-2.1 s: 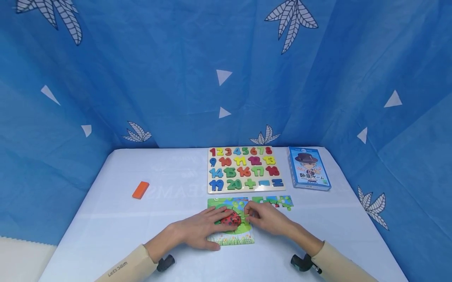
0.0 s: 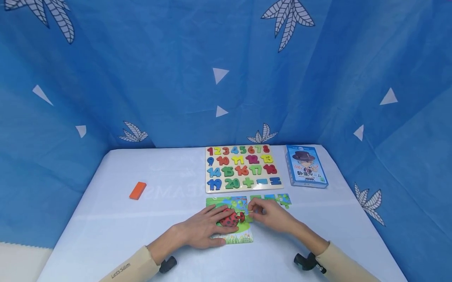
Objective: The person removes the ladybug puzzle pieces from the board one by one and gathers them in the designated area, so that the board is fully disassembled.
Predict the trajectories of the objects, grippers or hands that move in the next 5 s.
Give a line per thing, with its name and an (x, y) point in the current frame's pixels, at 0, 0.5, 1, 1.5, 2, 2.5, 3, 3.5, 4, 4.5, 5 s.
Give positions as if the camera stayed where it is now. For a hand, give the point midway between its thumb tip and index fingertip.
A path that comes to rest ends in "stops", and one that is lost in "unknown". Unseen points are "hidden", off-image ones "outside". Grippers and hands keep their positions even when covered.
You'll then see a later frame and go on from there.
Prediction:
light green and red jigsaw edge piece: (245, 216) (260, 215) (278, 213) (288, 213) stops
right hand: (249, 217) (264, 214) (282, 211) (292, 211) (292, 212) (292, 211) (293, 211) (293, 211) (293, 211) (289, 203) (257, 213)

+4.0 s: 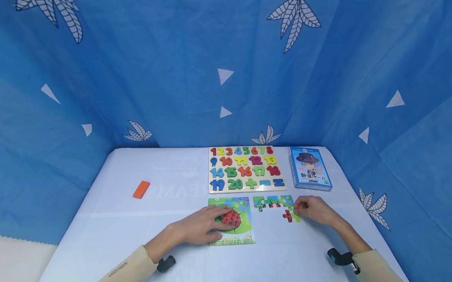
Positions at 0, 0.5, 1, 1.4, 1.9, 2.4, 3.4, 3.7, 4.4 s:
right hand: (296, 213) (292, 205) (260, 215) (236, 223) (229, 227) (227, 222) (227, 221) (227, 219) (229, 217)

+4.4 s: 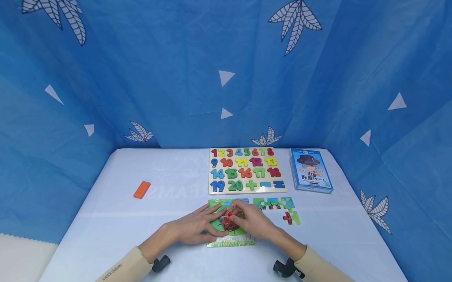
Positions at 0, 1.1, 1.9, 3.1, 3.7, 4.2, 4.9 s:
red black-spotted jigsaw center piece: (230, 219) (254, 215) (271, 213) (279, 217) stops
right hand: (228, 219) (253, 209) (269, 208) (278, 210) stops

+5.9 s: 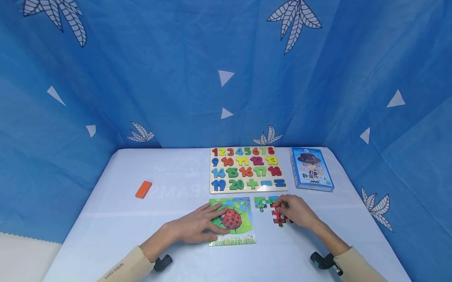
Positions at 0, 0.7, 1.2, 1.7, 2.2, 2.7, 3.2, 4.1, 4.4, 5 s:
right hand: (277, 211) (276, 210) (263, 209) (237, 224) (223, 229) (219, 226) (219, 226) (219, 223) (219, 223) (223, 219)

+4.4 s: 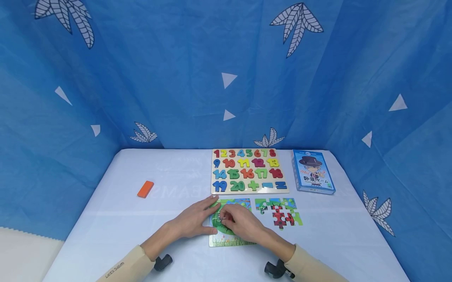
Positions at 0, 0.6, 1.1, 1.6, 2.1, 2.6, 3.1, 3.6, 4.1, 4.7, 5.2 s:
dark green jigsaw edge piece with red tip: (220, 221) (223, 219) (227, 216) (236, 214) (243, 213) (256, 214) (262, 217) stops
right hand: (220, 223) (224, 219) (231, 216) (238, 213) (245, 213) (257, 212) (264, 215) (265, 215) (265, 215) (264, 216) (265, 220)

